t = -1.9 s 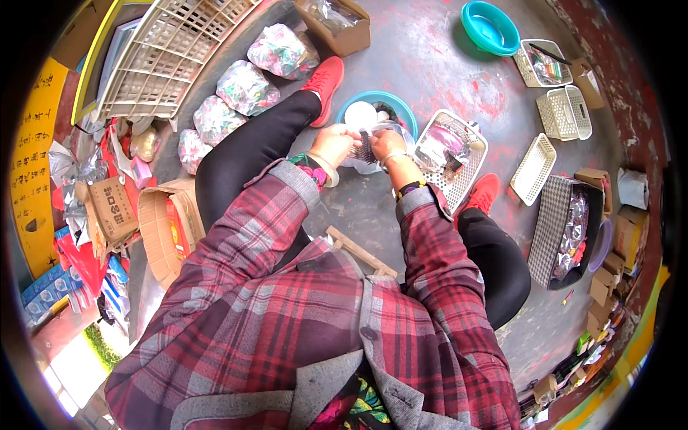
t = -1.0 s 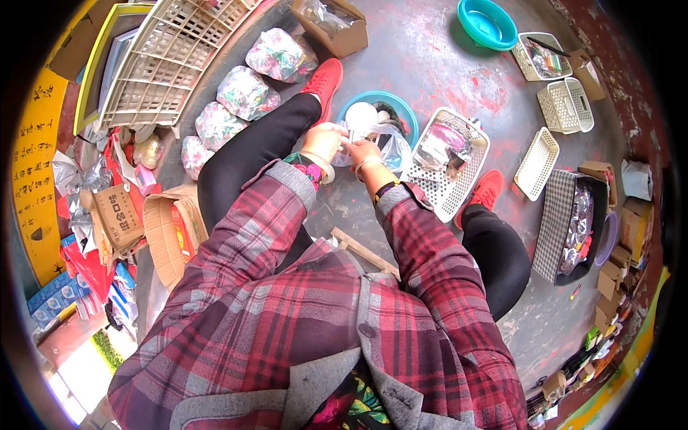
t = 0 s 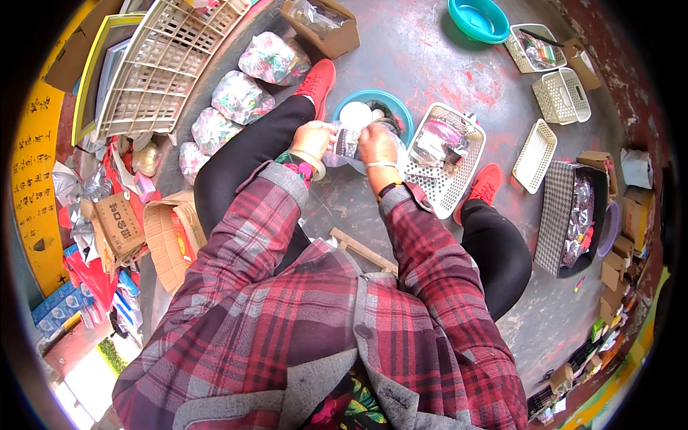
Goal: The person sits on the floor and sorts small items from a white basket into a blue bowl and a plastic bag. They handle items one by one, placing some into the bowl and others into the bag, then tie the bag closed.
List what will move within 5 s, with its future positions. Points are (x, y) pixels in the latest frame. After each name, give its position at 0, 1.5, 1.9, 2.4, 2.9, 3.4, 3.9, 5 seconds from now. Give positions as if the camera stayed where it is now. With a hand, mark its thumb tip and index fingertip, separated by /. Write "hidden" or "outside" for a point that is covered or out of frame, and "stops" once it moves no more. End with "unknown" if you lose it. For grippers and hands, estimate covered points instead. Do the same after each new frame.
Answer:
clear plastic bag: (361, 148) (380, 138) (386, 134) (386, 133) (383, 135) (372, 139) (388, 137) (382, 137)
small pack of dark hair combs: (346, 143) (359, 135) (365, 136) (367, 137) (362, 139) (364, 139) (370, 139) (364, 142)
pack of pink hair combs: (443, 133) (443, 133) (443, 133) (433, 133) (447, 127) (381, 129) (388, 137) (378, 128)
left hand: (328, 132)/(334, 129) (348, 126)/(352, 129) (351, 130)/(355, 127) (353, 131)/(357, 128) (352, 126)/(356, 124) (355, 125)/(356, 120) (363, 125)/(365, 122) (351, 126)/(355, 124)
right hand: (365, 133)/(372, 132) (431, 133)/(433, 120) (448, 138)/(458, 128) (439, 149)/(445, 141) (460, 132)/(456, 134) (386, 122)/(383, 126) (395, 143)/(400, 145) (387, 140)/(387, 131)

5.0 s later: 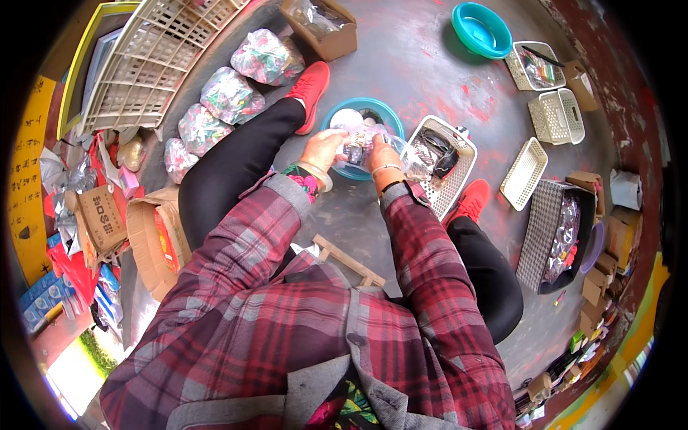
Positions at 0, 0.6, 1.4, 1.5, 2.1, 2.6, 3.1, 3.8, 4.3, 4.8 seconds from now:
pack of pink hair combs: (370, 140) (375, 145) (375, 145) (380, 148) (385, 144) (379, 145) (380, 145) (376, 145) (372, 147) (374, 132)
pack of black hair combs: (442, 154) (442, 154) (442, 154) (443, 154) (446, 157) (444, 161) (439, 148) (423, 145) (407, 148) (357, 138)
right hand: (376, 150)/(378, 140) (394, 148)/(401, 133) (398, 140)/(404, 145) (430, 136)/(431, 138) (439, 165)/(440, 178) (445, 168)/(448, 170) (439, 159)/(442, 154) (428, 158)/(429, 154) (427, 156)/(416, 143) (364, 140)/(361, 137)

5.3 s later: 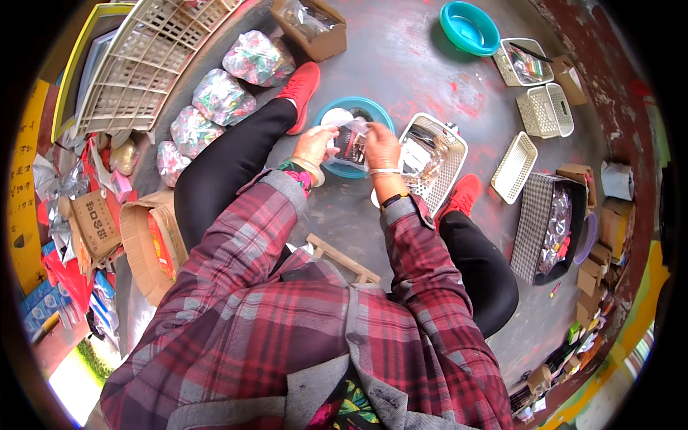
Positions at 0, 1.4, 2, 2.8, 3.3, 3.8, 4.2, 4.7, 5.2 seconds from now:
clear plastic bag: (354, 146) (368, 144) (368, 143) (367, 143) (365, 146) (365, 148) (366, 148) (360, 139) (364, 146)
pack of brown hair combs: (433, 161) (432, 148) (422, 148) (424, 134) (428, 166) (429, 186) (433, 187) (365, 153) (357, 140)
left hand: (332, 132)/(337, 129) (340, 138)/(344, 138) (339, 139)/(344, 139) (338, 140)/(344, 139) (340, 140)/(345, 140) (345, 140)/(348, 140) (342, 134)/(345, 132) (339, 133)/(343, 123) (339, 132)/(344, 126)
right hand: (375, 131)/(374, 127) (440, 146)/(440, 147) (426, 141)/(423, 144) (434, 128)/(430, 129) (443, 170)/(438, 162) (433, 183)/(432, 179) (442, 183)/(439, 177) (375, 140)/(368, 140) (367, 137)/(370, 126)

